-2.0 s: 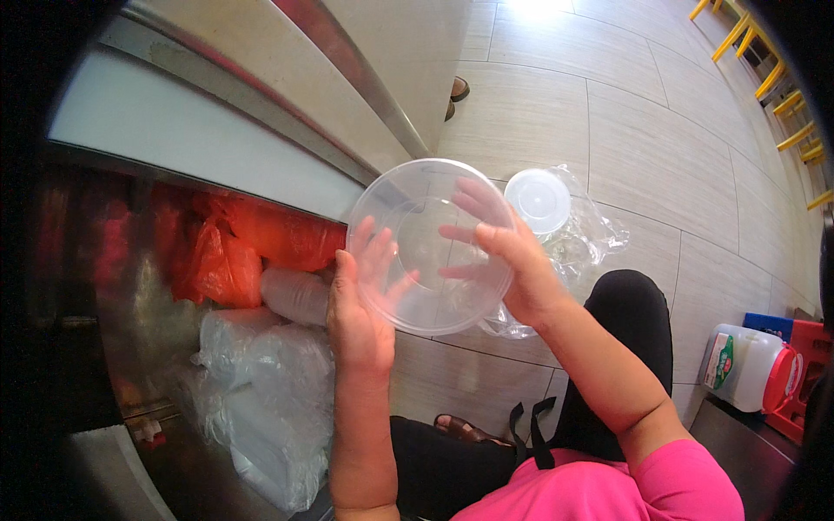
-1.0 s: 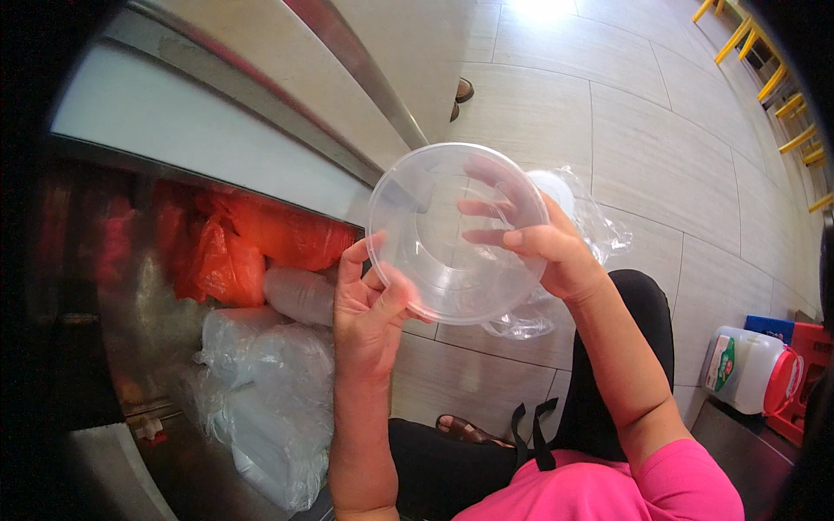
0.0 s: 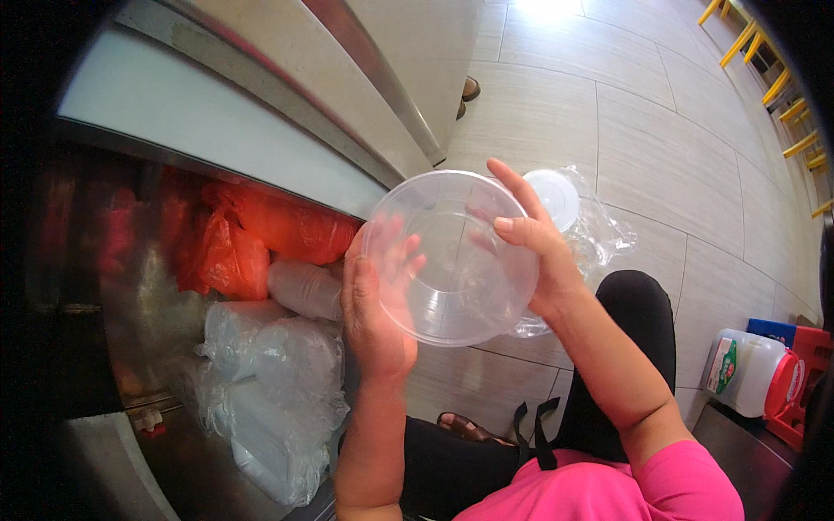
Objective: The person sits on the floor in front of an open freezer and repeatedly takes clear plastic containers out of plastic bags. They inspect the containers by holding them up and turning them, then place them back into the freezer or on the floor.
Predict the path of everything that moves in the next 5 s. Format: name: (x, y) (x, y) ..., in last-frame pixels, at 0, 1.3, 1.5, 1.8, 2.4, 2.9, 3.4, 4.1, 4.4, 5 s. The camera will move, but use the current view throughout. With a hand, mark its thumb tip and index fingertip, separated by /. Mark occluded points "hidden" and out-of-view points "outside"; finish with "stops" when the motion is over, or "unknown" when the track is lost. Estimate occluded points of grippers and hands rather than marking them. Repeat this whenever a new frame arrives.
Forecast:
clear round plastic container: (451, 257) (421, 269) (426, 269) (432, 283) (432, 309) (434, 284) (437, 284) (444, 287) (449, 302) (443, 292)
clear round plastic lid: (448, 258) (421, 270) (426, 272) (434, 291) (433, 321) (434, 288) (437, 289) (444, 291) (450, 309) (443, 296)
left hand: (354, 257)/(366, 217) (316, 246)/(359, 230) (320, 247)/(359, 229) (332, 246)/(370, 234) (363, 265)/(392, 254) (346, 240)/(379, 243) (353, 241)/(381, 245) (363, 246)/(388, 239) (382, 254)/(394, 255) (369, 250)/(381, 250)
right hand: (497, 231)/(487, 174) (472, 287)/(444, 209) (476, 286)/(445, 209) (477, 294)/(442, 219) (473, 324)/(424, 235) (473, 235)/(458, 228) (472, 233)/(459, 223) (470, 225)/(454, 222) (460, 246)/(441, 245) (474, 215)/(440, 230)

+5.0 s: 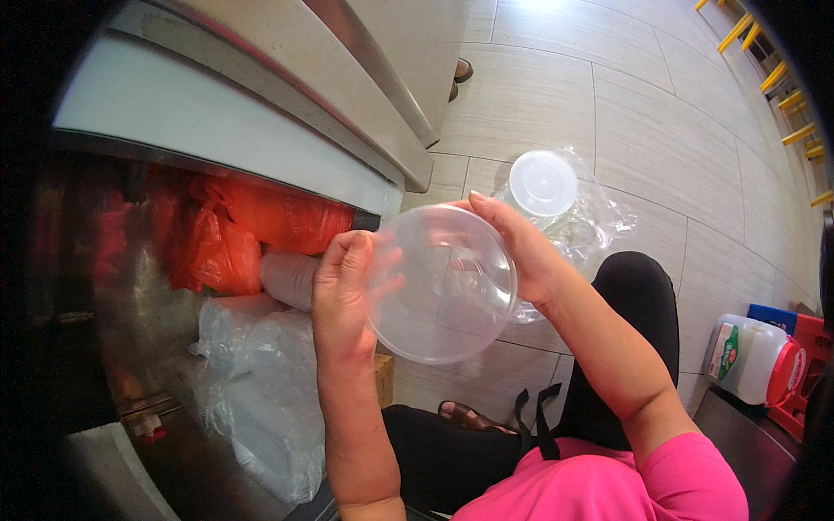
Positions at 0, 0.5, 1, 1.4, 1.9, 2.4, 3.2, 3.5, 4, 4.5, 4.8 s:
clear round plastic container: (439, 280) (426, 274) (436, 259) (448, 219) (451, 228) (455, 227) (448, 224) (442, 229) (447, 222) (455, 225) (444, 234)
clear round plastic lid: (439, 284) (425, 276) (461, 280) (483, 259) (384, 215) (447, 229) (447, 226) (427, 217) (445, 222) (462, 233) (442, 235)
left hand: (359, 237)/(372, 237) (325, 236)/(348, 228) (348, 233)/(350, 211) (528, 350)/(520, 281) (398, 279)/(395, 221) (512, 306)/(503, 252) (502, 306)/(499, 244) (517, 303)/(486, 231) (525, 314)/(501, 230) (526, 320)/(510, 237) (512, 305)/(477, 220)
right hand: (469, 198)/(434, 214) (467, 212)/(405, 236) (481, 195)/(415, 221) (511, 186)/(448, 203) (511, 173)/(439, 196) (505, 182)/(437, 200) (513, 177)/(444, 189) (507, 178)/(435, 193) (515, 174)/(442, 186) (513, 173)/(441, 185) (502, 177)/(437, 192)

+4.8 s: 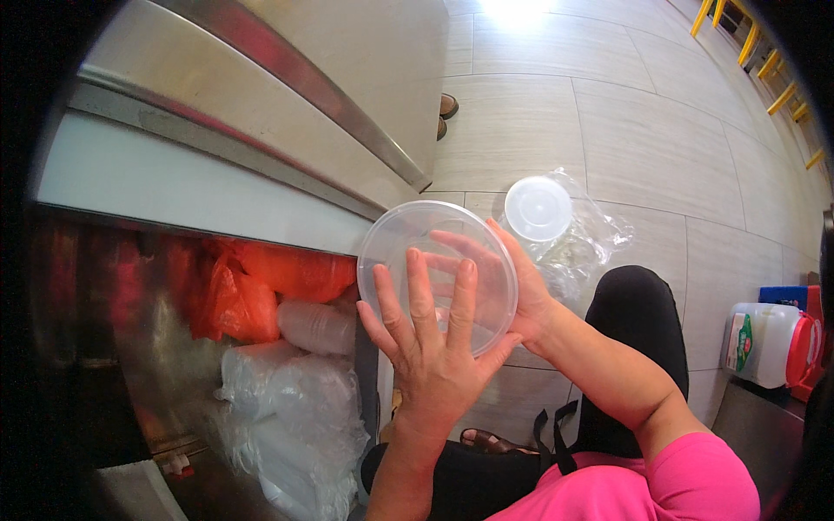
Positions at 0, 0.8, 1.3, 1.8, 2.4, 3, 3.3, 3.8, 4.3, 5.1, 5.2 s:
clear round plastic container: (439, 277) (439, 269) (438, 271) (430, 273) (418, 281) (413, 289) (417, 287) (429, 271) (425, 275) (451, 271) (454, 272)
clear round plastic lid: (437, 280) (434, 270) (434, 271) (400, 278) (385, 289) (383, 292) (384, 291) (396, 279) (393, 283) (419, 272) (423, 272)
left hand: (510, 335)/(465, 264) (504, 328)/(453, 266) (509, 333)/(437, 260) (468, 345)/(384, 254) (334, 329)/(370, 258) (325, 338)/(379, 256) (338, 353)/(375, 256) (372, 335)/(383, 254) (369, 334)/(379, 252) (464, 330)/(427, 259) (464, 329)/(430, 259)
right hand: (488, 217)/(431, 238) (494, 212)/(435, 237) (493, 213)/(439, 236) (466, 250)/(441, 226) (423, 354)/(454, 218) (417, 362)/(444, 245) (414, 363)/(462, 230) (426, 317)/(469, 223) (421, 333)/(466, 213) (466, 247)/(483, 245) (482, 237)/(481, 249)

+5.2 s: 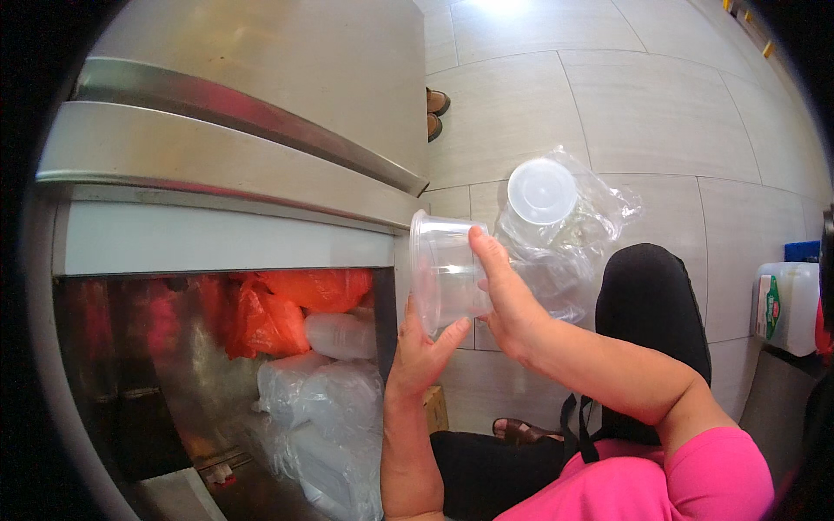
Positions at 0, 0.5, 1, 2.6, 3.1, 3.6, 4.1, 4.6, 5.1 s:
clear round plastic container: (451, 271) (432, 285) (438, 278) (451, 253) (451, 238) (447, 234) (431, 235) (416, 249) (420, 270)
clear round plastic lid: (421, 275) (399, 291) (394, 282) (425, 258) (429, 245) (425, 245) (414, 244) (398, 241) (400, 257)
left hand: (466, 325)/(428, 261) (410, 326)/(402, 279) (402, 321)/(398, 258) (466, 300)/(414, 251) (448, 289)/(416, 252) (427, 292)/(392, 251) (422, 305)/(381, 254) (368, 303)/(349, 274) (354, 311)/(346, 290)
right hand: (468, 235)/(480, 243) (433, 251)/(453, 262) (451, 239)/(454, 241) (493, 210)/(477, 232) (495, 209)/(481, 217) (488, 209)/(469, 227) (475, 213)/(466, 217) (455, 233)/(446, 187) (455, 267)/(430, 190)

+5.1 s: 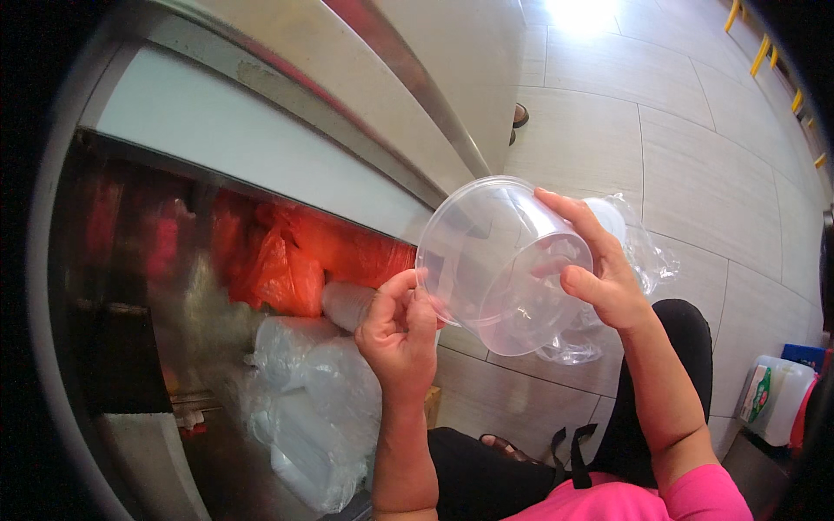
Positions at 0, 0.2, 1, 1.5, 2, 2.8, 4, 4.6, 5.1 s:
clear round plastic container: (511, 270) (506, 286) (504, 327) (508, 324) (508, 347) (489, 287) (509, 350) (486, 303) (485, 314)
clear round plastic lid: (486, 251) (489, 267) (494, 304) (501, 299) (504, 320) (481, 265) (505, 327) (478, 278) (477, 290)
left hand: (420, 291)/(419, 268) (419, 291)/(416, 267) (426, 297)/(432, 281) (434, 294)/(438, 278) (467, 307)/(467, 301) (402, 276)/(412, 268) (446, 299)/(453, 295) (399, 279)/(414, 276) (396, 279)/(407, 274)
right hand: (558, 277)/(539, 197) (557, 309)/(532, 210) (537, 360)/(507, 266) (530, 358)/(516, 225) (529, 380)/(489, 265) (519, 318)/(538, 217) (526, 385)/(506, 254) (521, 319)/(543, 249) (505, 347)/(529, 230)

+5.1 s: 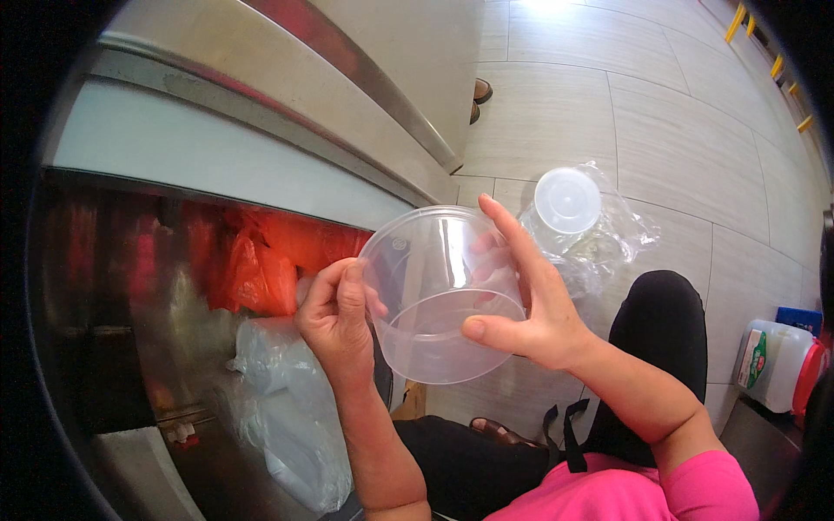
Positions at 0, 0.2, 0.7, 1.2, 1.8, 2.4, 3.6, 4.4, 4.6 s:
clear round plastic container: (444, 296) (443, 302) (448, 298) (465, 287) (588, 204) (604, 167) (508, 289) (533, 285) (533, 285)
clear round plastic lid: (437, 271) (435, 279) (440, 274) (438, 281) (491, 283) (441, 247) (462, 311) (485, 349) (477, 338)
left hand: (351, 268)/(363, 261) (352, 267)/(369, 261) (353, 268)/(372, 269) (348, 271)/(371, 266) (454, 260)/(452, 255) (400, 267)/(392, 234) (454, 360)/(443, 373) (448, 369)/(449, 366) (382, 396)/(356, 384)
right hand: (465, 330)/(485, 203) (463, 340)/(482, 203) (467, 322)/(511, 188) (512, 251)/(486, 207) (652, 182)/(604, 174) (646, 183)/(645, 134) (533, 319)/(530, 313) (491, 315)/(471, 310) (481, 292)/(476, 304)

